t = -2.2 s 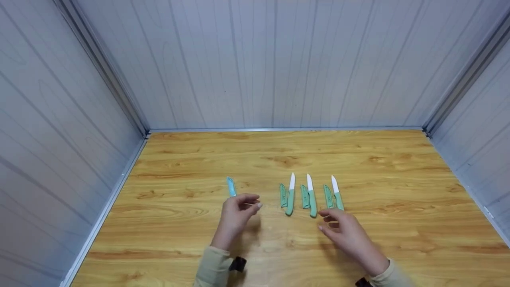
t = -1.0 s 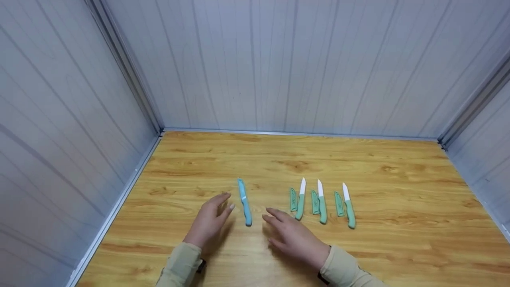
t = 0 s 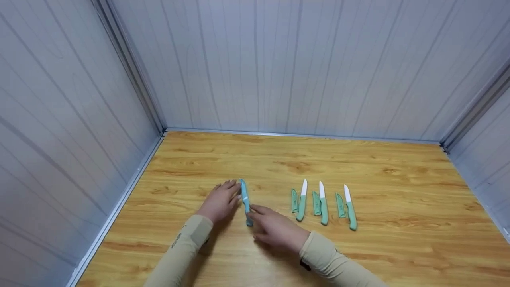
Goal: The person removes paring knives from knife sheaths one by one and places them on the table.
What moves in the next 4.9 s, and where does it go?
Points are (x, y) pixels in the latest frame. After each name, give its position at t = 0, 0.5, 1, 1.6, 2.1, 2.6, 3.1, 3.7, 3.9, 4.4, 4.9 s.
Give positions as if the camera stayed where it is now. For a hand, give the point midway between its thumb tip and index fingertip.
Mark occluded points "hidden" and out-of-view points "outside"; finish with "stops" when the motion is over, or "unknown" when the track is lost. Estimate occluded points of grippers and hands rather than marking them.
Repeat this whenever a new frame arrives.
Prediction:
blue-handled paring knife: (247, 204) (247, 204) (246, 203) (247, 201) (249, 200) (251, 197) (254, 198) (259, 202) (262, 203) (271, 207) (276, 218)
blue knife sheath: (244, 189) (244, 189) (246, 194) (245, 193) (246, 192) (246, 185) hidden hidden hidden (264, 206) (267, 216)
left hand: (239, 188) (242, 185) (246, 186) (246, 185) (243, 186) (246, 187) (247, 192) (248, 193) (249, 195) (253, 201) (259, 214)
right hand: (247, 222) (244, 220) (243, 221) (243, 217) (245, 214) (248, 206) (252, 206) (262, 210) (267, 212) (280, 216) (289, 228)

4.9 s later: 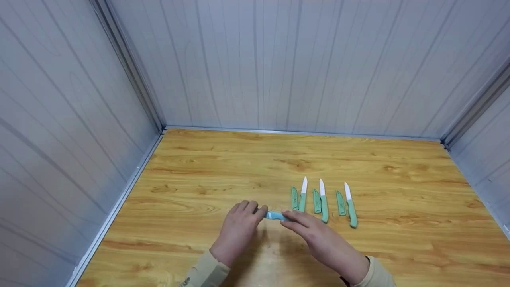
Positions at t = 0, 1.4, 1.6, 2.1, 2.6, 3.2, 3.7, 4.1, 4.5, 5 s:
blue-handled paring knife: (276, 216) (302, 210) (304, 208) (309, 207) (311, 209) stops
blue knife sheath: (267, 214) (287, 208) (289, 208) (295, 208) (299, 209) (300, 209) stops
left hand: (259, 212) (284, 208) (287, 206) (294, 206) (298, 208) stops
right hand: (289, 226) (305, 223) (306, 219) (312, 209) stops

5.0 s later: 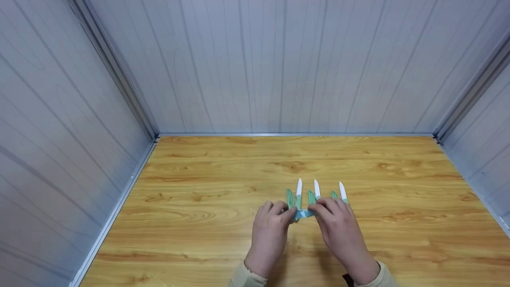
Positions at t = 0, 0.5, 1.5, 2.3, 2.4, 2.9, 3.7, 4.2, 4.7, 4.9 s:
blue-handled paring knife: (306, 213) (306, 214) (308, 214) (309, 214) (309, 214) (310, 214) (313, 214) (316, 214) (321, 213) (327, 210)
right hand: (309, 211) (309, 212) (311, 214) (313, 214) (313, 213) (313, 212) (317, 212) (320, 212) (324, 211) (330, 210)

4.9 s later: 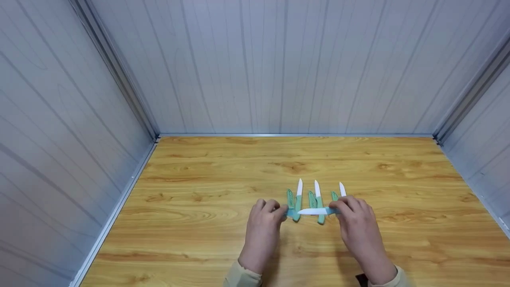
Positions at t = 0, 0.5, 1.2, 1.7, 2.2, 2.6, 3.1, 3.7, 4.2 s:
blue-handled paring knife: (328, 210) (333, 209) (333, 210) (332, 211) (324, 214) (323, 218) (326, 219) (344, 220) (362, 218)
blue knife sheath: (289, 213) (288, 212) (291, 219) (290, 221) (292, 225) (295, 224) (306, 224) (323, 230) (339, 219)
left hand: (285, 212) (285, 211) (293, 219) (293, 220) (292, 224) (297, 224) (305, 221) (320, 225) (335, 214)
right hand: (330, 210) (336, 209) (335, 210) (330, 211) (320, 218) (317, 222) (320, 221) (341, 219) (358, 219)

